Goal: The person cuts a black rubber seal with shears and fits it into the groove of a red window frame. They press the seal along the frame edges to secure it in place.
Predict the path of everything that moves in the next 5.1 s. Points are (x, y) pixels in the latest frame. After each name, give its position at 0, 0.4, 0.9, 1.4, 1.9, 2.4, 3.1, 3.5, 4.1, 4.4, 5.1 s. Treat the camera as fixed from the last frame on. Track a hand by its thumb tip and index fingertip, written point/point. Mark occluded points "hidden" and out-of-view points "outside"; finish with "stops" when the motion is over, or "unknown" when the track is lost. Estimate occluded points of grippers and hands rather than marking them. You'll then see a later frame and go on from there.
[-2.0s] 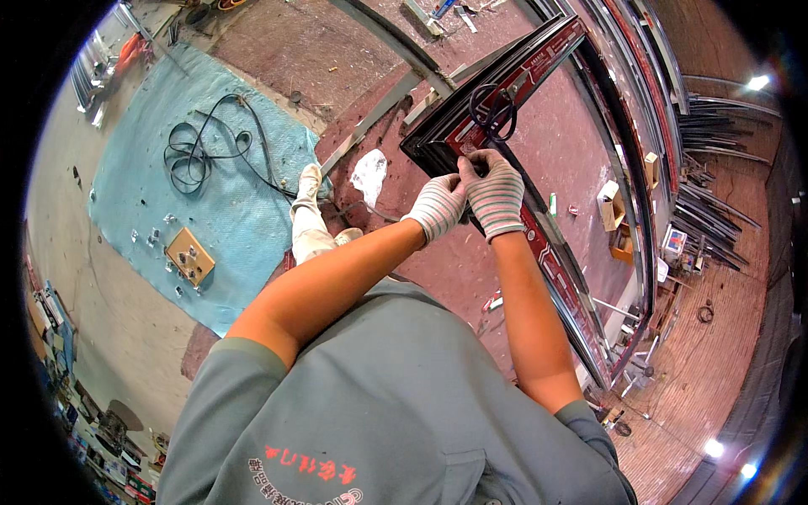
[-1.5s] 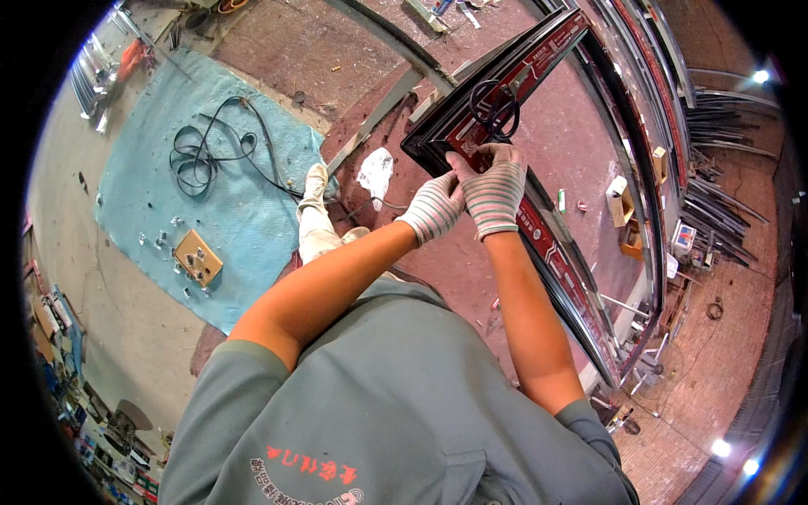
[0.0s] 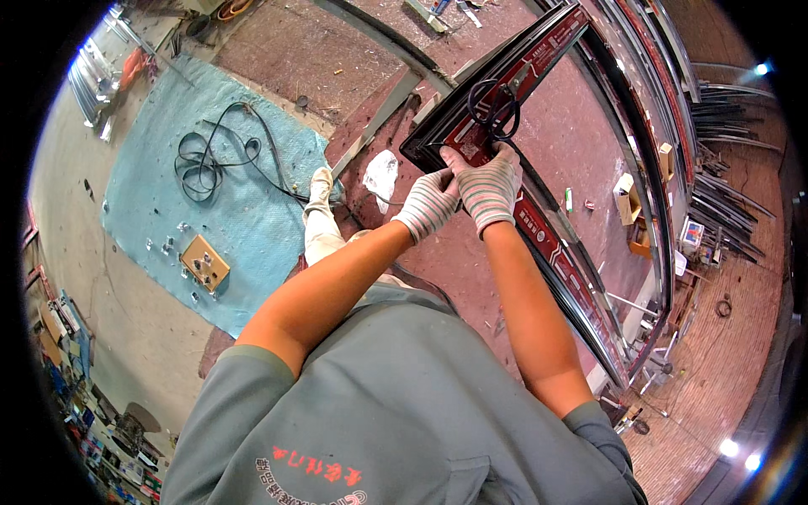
black rubber seal strip: (448, 179) (463, 198) (462, 194) (469, 195) (467, 193) (465, 193) (462, 194) (462, 193) (459, 191) (458, 191) (466, 248)
left hand: (466, 177)/(467, 180) (474, 203)/(473, 194) (472, 197)/(472, 190) (476, 187)/(472, 197) (475, 185)/(474, 195) (474, 187)/(472, 195) (472, 186)/(472, 193) (472, 186)/(468, 186) (470, 185)/(470, 183) (470, 186)/(469, 180) (468, 265)/(461, 262)
right hand: (446, 156)/(500, 148) (454, 166)/(502, 147) (453, 164)/(506, 149) (460, 172)/(503, 148) (458, 169)/(500, 149) (456, 169)/(496, 150) (453, 169)/(497, 150) (458, 174)/(497, 151) (456, 173)/(499, 151) stops

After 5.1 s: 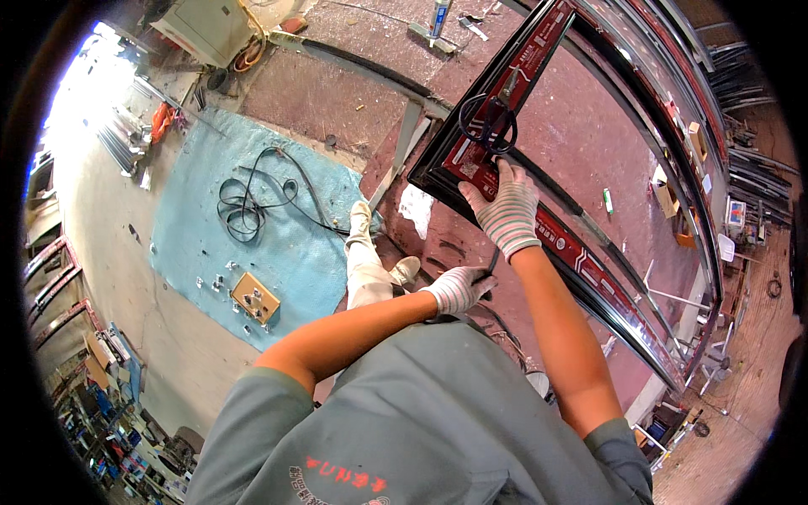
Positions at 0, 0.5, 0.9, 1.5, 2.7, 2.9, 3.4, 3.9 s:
black rubber seal strip: (491, 265) (496, 269) (487, 247) (472, 208) (452, 197) stops
left hand: (494, 282)/(489, 280) (507, 274)/(506, 271) (499, 250)/(501, 242) (438, 220)/(437, 202) (420, 200)/(444, 164) (419, 202)/(443, 165) (421, 205)/(444, 164) (436, 208)/(436, 142)

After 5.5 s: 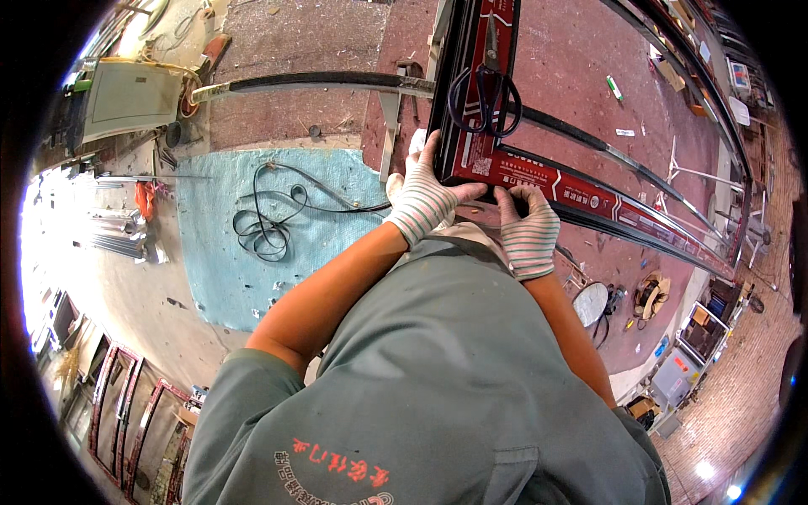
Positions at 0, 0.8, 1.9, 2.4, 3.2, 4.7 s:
black rubber seal strip: (491, 194) (502, 204) (513, 222) (490, 232) (495, 224) (526, 232)
left hand: (471, 191)/(433, 135) (504, 251)/(503, 234) (502, 244)/(494, 234) (475, 251)/(468, 239) (479, 256)/(469, 242) (535, 240)/(531, 238)
right hand: (499, 192)/(510, 195) (515, 222)/(513, 207) (498, 232)/(493, 211) (463, 235)/(460, 217) (544, 296)/(541, 291) (485, 179)/(517, 130)

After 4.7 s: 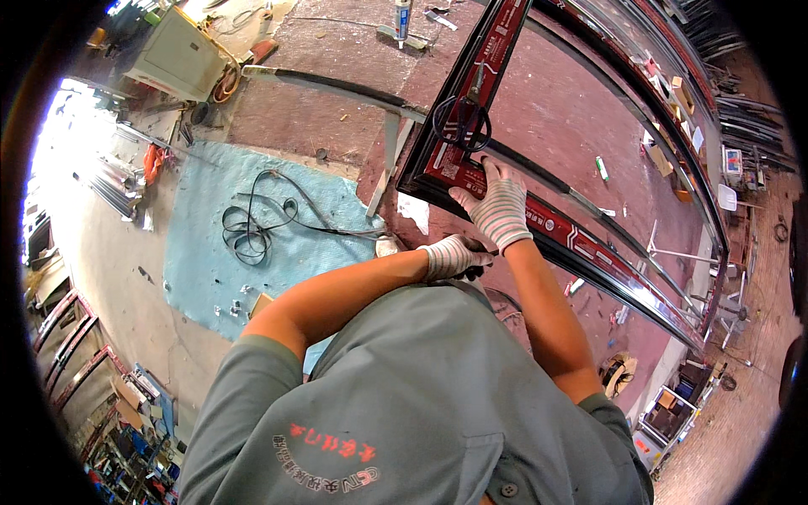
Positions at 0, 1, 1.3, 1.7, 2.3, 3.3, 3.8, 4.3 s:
black rubber seal strip: (486, 252) (365, 255) (395, 277) (472, 295) (469, 282) (482, 274) (485, 271) (495, 266)
left hand: (492, 259)/(490, 261) (304, 291)/(300, 293) (379, 291)/(376, 288) (446, 301)/(443, 297) (443, 287)/(440, 289) (455, 281)/(451, 284) (458, 274)/(454, 281) (475, 272)/(468, 275)
right hand: (454, 193)/(489, 159) (455, 190)/(488, 160) (461, 193)/(496, 160) (466, 195)/(497, 162) (473, 200)/(499, 170) (498, 213)/(520, 179) (505, 218)/(527, 183) (510, 218)/(529, 184)

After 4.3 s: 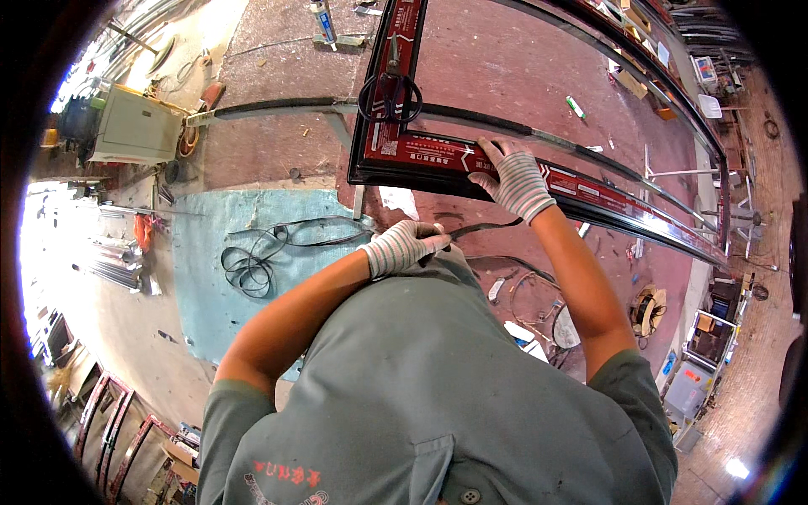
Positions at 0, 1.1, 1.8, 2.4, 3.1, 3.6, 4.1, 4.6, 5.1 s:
black rubber seal strip: (470, 230) (488, 236) (478, 226) (512, 223) (529, 117) (522, 111) (524, 112) (520, 124) (486, 221)
left hand: (449, 241)/(446, 247) (473, 244)/(468, 254) (466, 231)/(466, 242) (493, 223)/(499, 213) (371, 160)/(367, 153) (369, 153)/(365, 156) (332, 165)/(335, 168) (347, 184)/(347, 184) (463, 255)/(462, 234)
right hand: (473, 177)/(483, 137) (459, 174)/(474, 133) (489, 212)/(495, 207) (483, 245)/(468, 244) (500, 142)/(502, 147) (493, 142)/(496, 147) (495, 144)/(495, 145) (503, 143)/(501, 145) (565, 152)/(543, 154)

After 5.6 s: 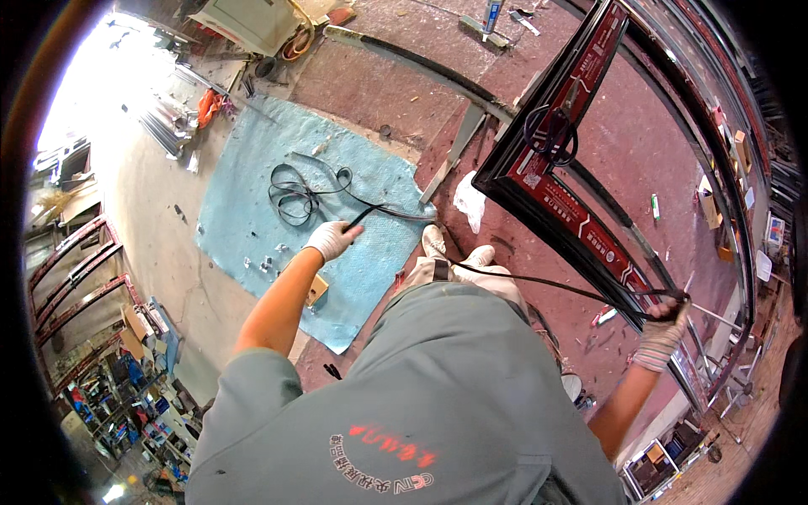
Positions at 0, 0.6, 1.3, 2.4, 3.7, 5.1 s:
black rubber seal strip: (543, 282) (581, 298) (575, 293) (528, 248) (592, 322) (677, 391)
dark-handled shears: (557, 125) (557, 125) (557, 125) (555, 123) (588, 342) (659, 416)
left hand: (368, 231)/(357, 234) (555, 306)/(554, 289) (490, 269)/(483, 260) (523, 266)/(517, 272) (597, 328)/(585, 330) (689, 363)/(680, 375)
right hand: (690, 300)/(677, 297) (623, 296)/(607, 296) (641, 318)/(624, 320) (554, 162)/(567, 177) (592, 343)/(584, 337) (662, 411)/(662, 410)

